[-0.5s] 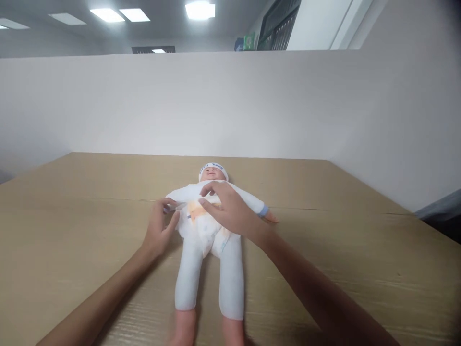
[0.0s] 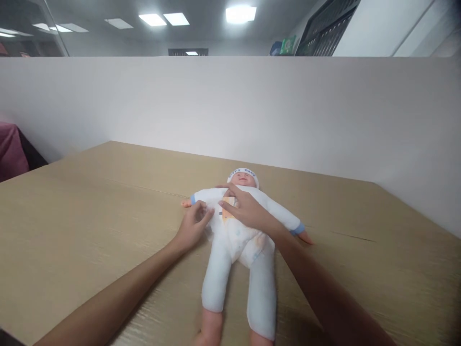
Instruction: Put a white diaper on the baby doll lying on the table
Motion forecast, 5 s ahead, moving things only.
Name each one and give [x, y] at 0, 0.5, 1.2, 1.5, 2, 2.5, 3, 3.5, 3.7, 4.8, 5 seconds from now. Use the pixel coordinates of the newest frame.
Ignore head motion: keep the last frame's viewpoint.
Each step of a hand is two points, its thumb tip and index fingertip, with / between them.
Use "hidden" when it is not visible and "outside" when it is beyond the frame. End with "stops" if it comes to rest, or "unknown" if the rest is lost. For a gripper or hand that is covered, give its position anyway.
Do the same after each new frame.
left hand: [214, 209]/[209, 216] [223, 213]/[217, 201] [227, 210]/[223, 204] [226, 205]/[223, 209] [223, 207]/[221, 209] [208, 220]/[200, 219] [213, 213]/[208, 223] [229, 209]/[220, 219] [234, 208]/[222, 218] [240, 210]/[234, 215] [244, 213]/[234, 213]
right hand: [222, 201]/[216, 188] [223, 193]/[217, 193] [231, 186]/[227, 198] [231, 187]/[223, 192] [218, 221]/[218, 226] [220, 220]/[223, 230] [217, 217]/[220, 230] [234, 199]/[226, 202] [236, 196]/[227, 200] [245, 190]/[236, 192] [245, 190]/[236, 194]

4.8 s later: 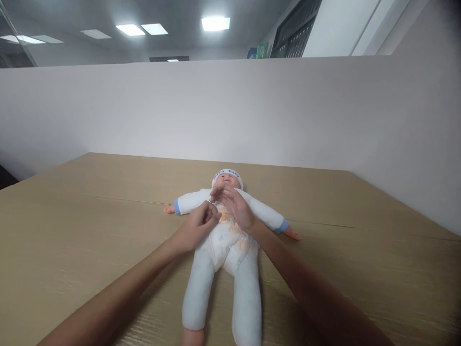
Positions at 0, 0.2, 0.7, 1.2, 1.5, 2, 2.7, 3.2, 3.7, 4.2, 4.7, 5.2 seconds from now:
left hand: [220, 212]/[215, 219] [224, 216]/[215, 216] [209, 206]/[205, 207] [203, 212]/[203, 213] [203, 213]/[200, 210] [215, 248]/[206, 246] [206, 270]/[208, 258] [208, 265]/[216, 259] [205, 264]/[205, 263] [219, 258]/[213, 262] [220, 261]/[211, 269] [221, 261]/[209, 263]
right hand: [222, 191]/[214, 195] [222, 192]/[215, 197] [243, 176]/[234, 184] [250, 220]/[247, 214] [251, 223]/[246, 218] [247, 272]/[250, 271] [250, 290]/[242, 273] [239, 274]/[239, 271] [250, 269]/[245, 269] [250, 271]/[244, 270] [261, 272]/[250, 263] [258, 271]/[247, 261]

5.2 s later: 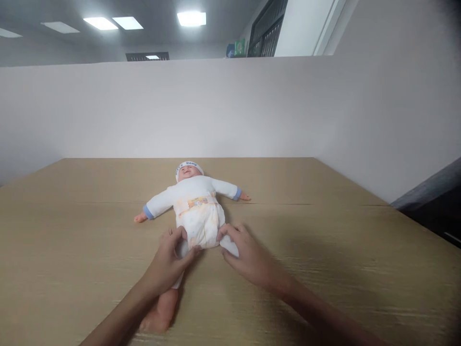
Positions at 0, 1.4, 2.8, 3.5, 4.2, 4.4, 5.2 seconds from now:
left hand: [197, 244]/[188, 248] [199, 245]/[196, 241] [192, 236]/[174, 244] [188, 234]/[175, 248] [196, 254]/[177, 247] unknown
right hand: [230, 249]/[220, 241] [207, 247]/[209, 231] [211, 228]/[206, 225] [209, 231]/[210, 243] [208, 247]/[210, 249] [211, 245]/[220, 251] [217, 252]/[220, 249]

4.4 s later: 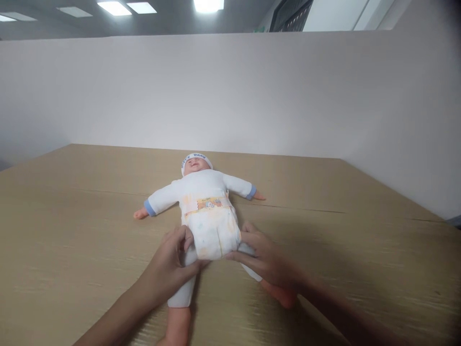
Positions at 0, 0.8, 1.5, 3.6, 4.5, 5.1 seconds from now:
right hand: [225, 253]/[234, 259] [230, 260]/[234, 256] [227, 258]/[230, 259] [226, 261]/[222, 247] [228, 262]/[233, 258] [231, 262]/[232, 255]

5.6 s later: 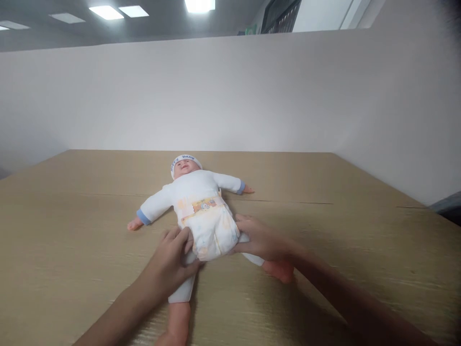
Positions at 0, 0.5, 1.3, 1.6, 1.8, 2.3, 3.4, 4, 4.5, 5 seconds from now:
left hand: [196, 256]/[186, 254] [200, 257]/[181, 254] [201, 255]/[189, 239] [198, 254]/[182, 238] [200, 256]/[192, 242] [208, 257]/[207, 241] [205, 261]/[206, 256] [205, 261]/[212, 245] [207, 261]/[213, 245] [196, 249]/[202, 243]

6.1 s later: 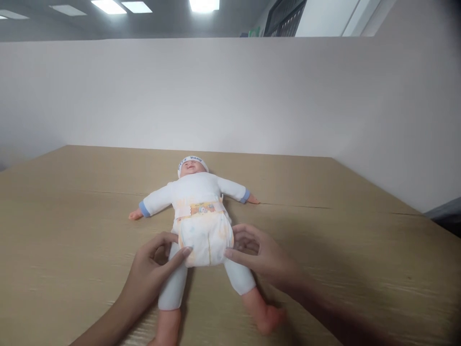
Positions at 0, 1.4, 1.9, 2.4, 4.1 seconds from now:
baby doll in white outfit: [200, 219] [198, 219] [195, 218] [192, 223] outside
white diaper with orange print: [204, 233] [200, 231] [195, 231] [191, 236] outside
left hand: [187, 249]/[182, 247] [158, 232]/[150, 221] [160, 205]/[154, 195] [173, 200]/[168, 193] unknown
right hand: [224, 253]/[227, 239] [245, 215]/[249, 200] [241, 205]/[241, 195] [230, 203]/[230, 193] outside

